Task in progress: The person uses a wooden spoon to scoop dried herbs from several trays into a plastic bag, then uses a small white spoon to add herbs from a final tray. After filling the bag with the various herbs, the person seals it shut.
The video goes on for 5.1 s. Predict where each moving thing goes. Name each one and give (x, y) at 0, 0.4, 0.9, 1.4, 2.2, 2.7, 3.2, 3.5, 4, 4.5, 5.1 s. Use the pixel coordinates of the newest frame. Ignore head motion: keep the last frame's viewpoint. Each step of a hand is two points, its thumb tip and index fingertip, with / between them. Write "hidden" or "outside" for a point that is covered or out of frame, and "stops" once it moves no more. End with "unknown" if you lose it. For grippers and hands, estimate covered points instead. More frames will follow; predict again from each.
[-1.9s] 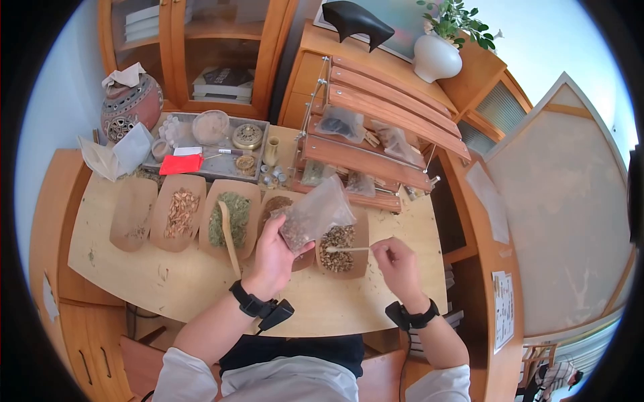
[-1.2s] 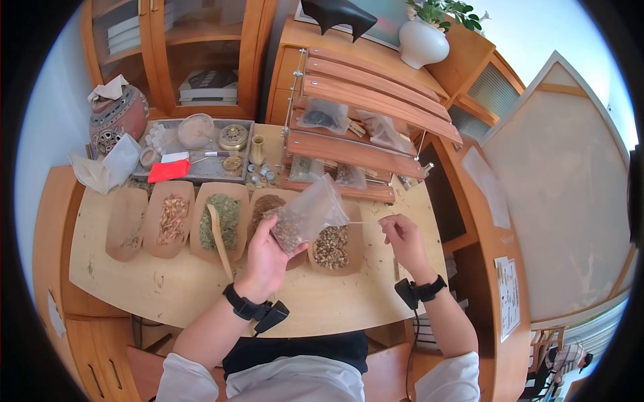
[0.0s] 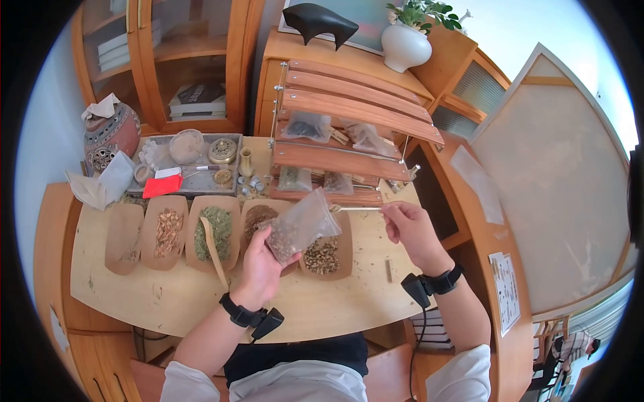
small white spoon: (358, 209) (359, 238) (338, 255) (365, 217) (346, 238) (337, 250) (363, 207) (362, 206) (345, 246) (339, 254) (363, 224)
right hand: (388, 209)/(382, 216) (382, 232)/(377, 236) (355, 250)/(354, 260) (388, 217)/(386, 225) (365, 236)/(362, 238) (355, 246)/(352, 254) (389, 209)/(383, 217) (391, 209)/(383, 213) (367, 241)/(365, 243) (358, 248)/(354, 254) (384, 223)/(380, 232)

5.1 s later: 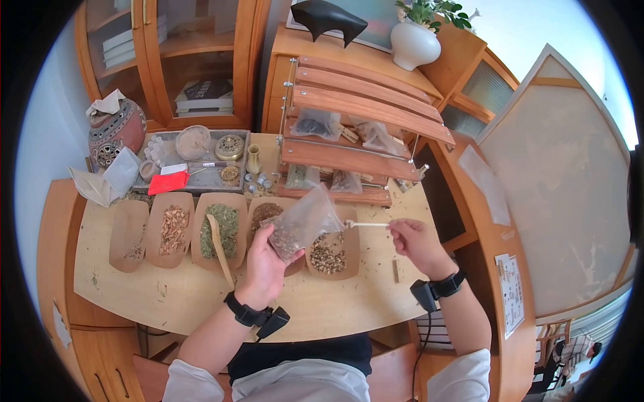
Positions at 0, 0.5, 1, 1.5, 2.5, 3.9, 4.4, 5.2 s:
translucent plastic bag of herbs: (305, 222) (308, 224) (307, 223) (306, 223) (307, 223) (296, 222) (296, 223) (286, 222)
small white spoon: (371, 224) (374, 222) (344, 256) (376, 218) (344, 253) (362, 239) (365, 254) (349, 235)
right hand: (393, 223)/(389, 232) (400, 221)/(393, 225) (362, 253)/(359, 260) (398, 220)/(393, 227) (362, 250)/(360, 258) (385, 241)/(378, 240) (390, 254)/(382, 253) (366, 241)/(363, 237)

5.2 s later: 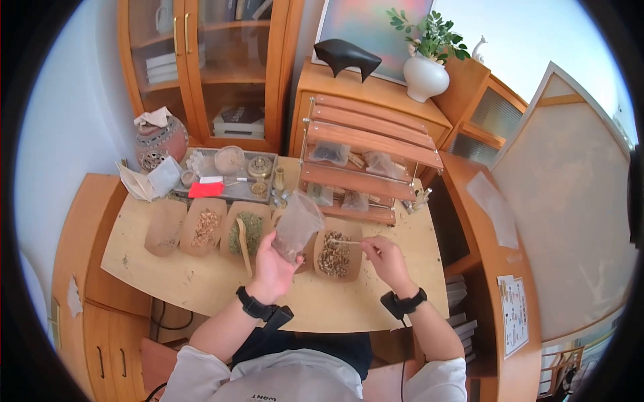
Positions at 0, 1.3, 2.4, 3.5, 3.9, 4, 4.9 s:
translucent plastic bag of herbs: (299, 226) (308, 223) (310, 224) stops
small white spoon: (350, 242) (356, 252) (349, 249) (365, 216) (369, 227) (358, 231) (361, 262)
left hand: (275, 231)/(290, 227) (281, 226)/(295, 225) (283, 226)/(299, 225) stops
right hand: (364, 248)/(362, 245) (374, 251)/(370, 259) (368, 247)/(365, 250) (389, 217)/(384, 224) (386, 228)/(382, 230) (375, 232)/(372, 233) (380, 259)/(377, 263)

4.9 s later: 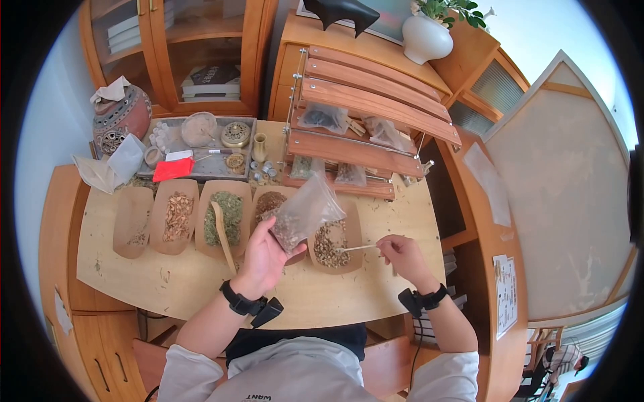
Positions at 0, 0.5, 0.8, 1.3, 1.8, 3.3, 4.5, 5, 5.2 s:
translucent plastic bag of herbs: (306, 212) (306, 213) (306, 212) (307, 214) (308, 214) (308, 214) (310, 216) (316, 231) (331, 267)
small white spoon: (360, 247) (350, 247) (377, 214) (380, 220) (346, 252) (346, 243) (370, 225) (354, 239) (355, 239)
left hand: (273, 216)/(292, 210) (272, 214)/(290, 210) (273, 215)/(291, 211) (275, 217)/(293, 212) (275, 216)/(294, 212) (274, 217)/(292, 212) (279, 222)/(297, 218) (297, 252)/(305, 239) (314, 283)/(317, 265)
right hand: (382, 244)/(378, 247) (372, 246)/(367, 251) (404, 217)/(397, 224) (405, 219)/(398, 223) (367, 248)/(362, 254) (366, 239)/(362, 245) (396, 234)/(390, 236) (378, 260)/(384, 241) (366, 278)/(357, 267)

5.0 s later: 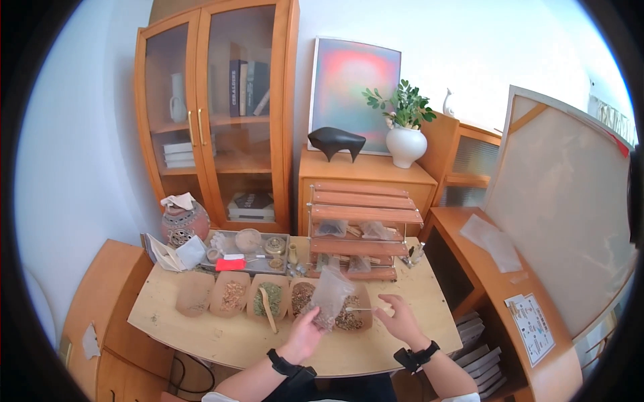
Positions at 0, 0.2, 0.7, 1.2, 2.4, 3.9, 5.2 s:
translucent plastic bag of herbs: (330, 296) (340, 316) (343, 347) (348, 352) (331, 357) (325, 355) (391, 267)
left hand: (317, 309)/(324, 303) (329, 328)/(332, 318) (333, 351)/(326, 332) (333, 351)/(332, 348) (320, 347)/(321, 346) (309, 346)/(311, 344) (301, 352)/(298, 348)
right hand: (374, 311)/(380, 300) (362, 318)/(359, 315) (355, 348)/(351, 345) (360, 348)/(356, 345) (343, 349)/(344, 346) (343, 349)/(344, 346) (391, 272)/(386, 271)

